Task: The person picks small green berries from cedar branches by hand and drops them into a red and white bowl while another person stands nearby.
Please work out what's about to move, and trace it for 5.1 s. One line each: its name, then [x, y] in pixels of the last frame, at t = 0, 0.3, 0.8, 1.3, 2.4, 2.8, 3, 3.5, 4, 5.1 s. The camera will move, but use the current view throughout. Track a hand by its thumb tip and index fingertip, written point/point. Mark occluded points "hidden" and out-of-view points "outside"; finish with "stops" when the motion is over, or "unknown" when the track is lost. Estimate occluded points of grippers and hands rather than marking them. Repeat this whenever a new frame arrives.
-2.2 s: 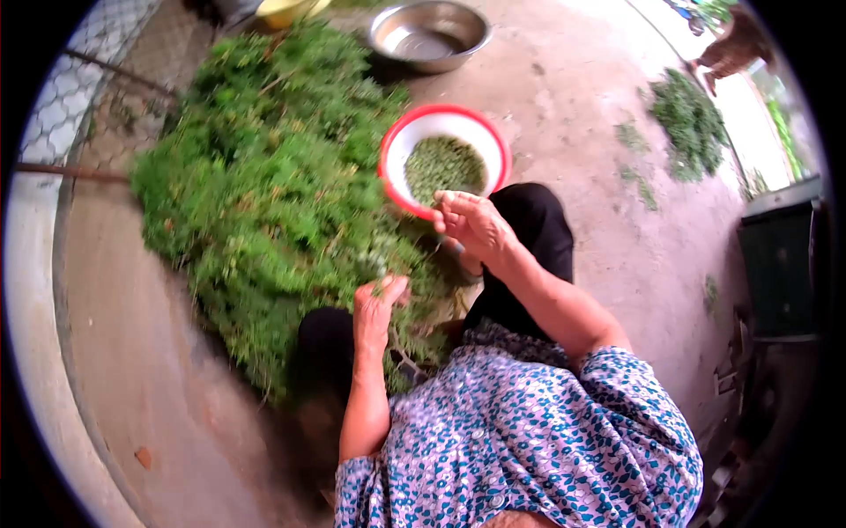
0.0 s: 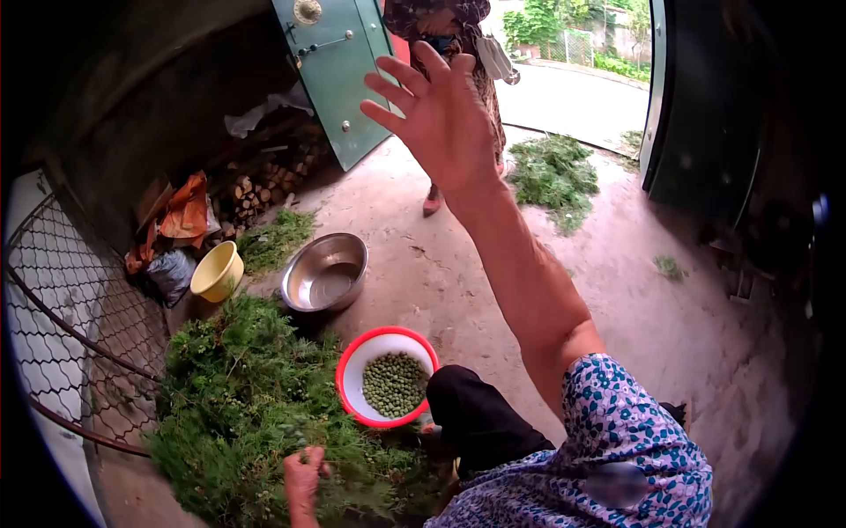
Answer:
green cedar branch: [350, 480] [368, 482] [383, 495] [388, 495] [395, 494] [399, 495] [393, 490] [374, 478] [378, 477] [385, 477]
left hand: [321, 449]/[325, 455] [334, 453]/[335, 460] [348, 462]/[346, 465] [341, 463]/[339, 462] [376, 463]/[371, 463] [381, 466]/[376, 468] [373, 465]/[371, 463] [360, 463]/[360, 460] [367, 461]/[367, 461] [379, 461]/[378, 458]
right hand: [446, 79]/[410, 64] [347, 427]/[335, 412] [371, 476]/[362, 466] [371, 476]/[363, 466] [369, 467]/[358, 459] [371, 467]/[364, 461] [359, 454]/[362, 454] [359, 441]/[357, 442] [364, 463]/[353, 445] [366, 440]/[368, 444]

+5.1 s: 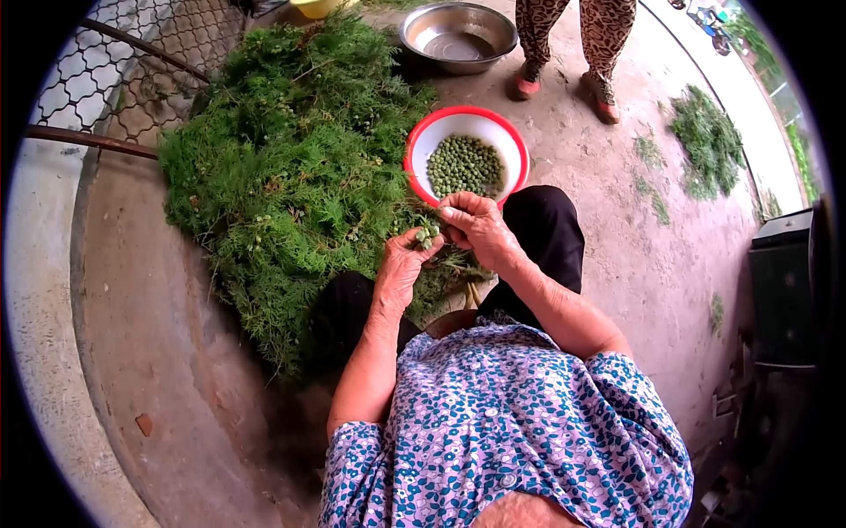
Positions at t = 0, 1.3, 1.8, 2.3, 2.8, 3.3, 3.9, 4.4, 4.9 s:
green cedar branch: [435, 265] [433, 267] [421, 275] [424, 274] [391, 237] [373, 240] [403, 228] [413, 228] [385, 241]
left hand: [442, 242]/[441, 237] [438, 244]/[436, 234] [415, 240]/[416, 243] [414, 236]/[416, 242] [409, 217]/[402, 212] [408, 236]/[412, 229] [419, 249]/[420, 249] [432, 237]/[426, 234] [320, 214]/[342, 208]
right hand: [444, 207]/[443, 213] [443, 229]/[437, 229] [479, 189]/[482, 193] [525, 132]/[511, 133] [547, 494]/[527, 444] [423, 244]/[422, 208] [435, 240]/[431, 224] [445, 201]/[435, 208] [478, 144]/[490, 126]

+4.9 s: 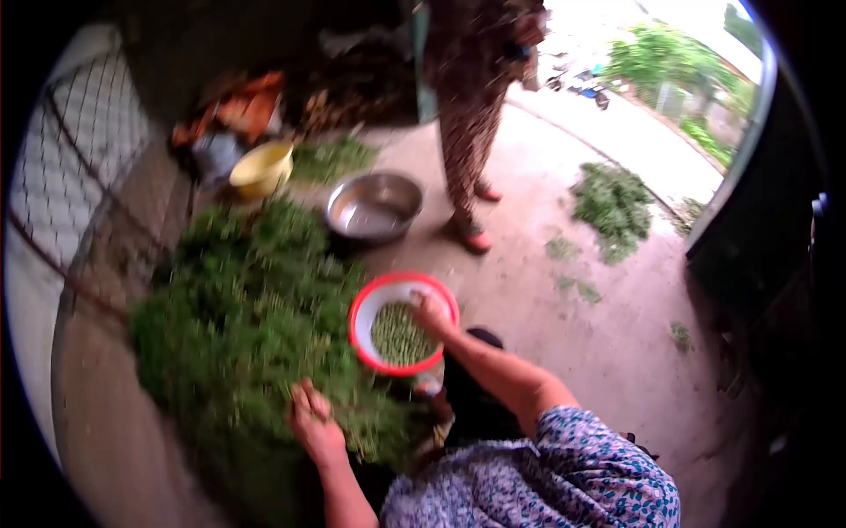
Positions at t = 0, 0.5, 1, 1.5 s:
green cedar branch: [346, 403] [329, 402] [338, 404] [365, 368]
left hand: [293, 388]/[309, 382] [237, 400]/[247, 396] [250, 398]/[260, 401] [292, 376]/[286, 371]
right hand: [404, 310]/[411, 292] [412, 373]/[385, 342] [395, 388]/[375, 372] [427, 360]/[422, 347]

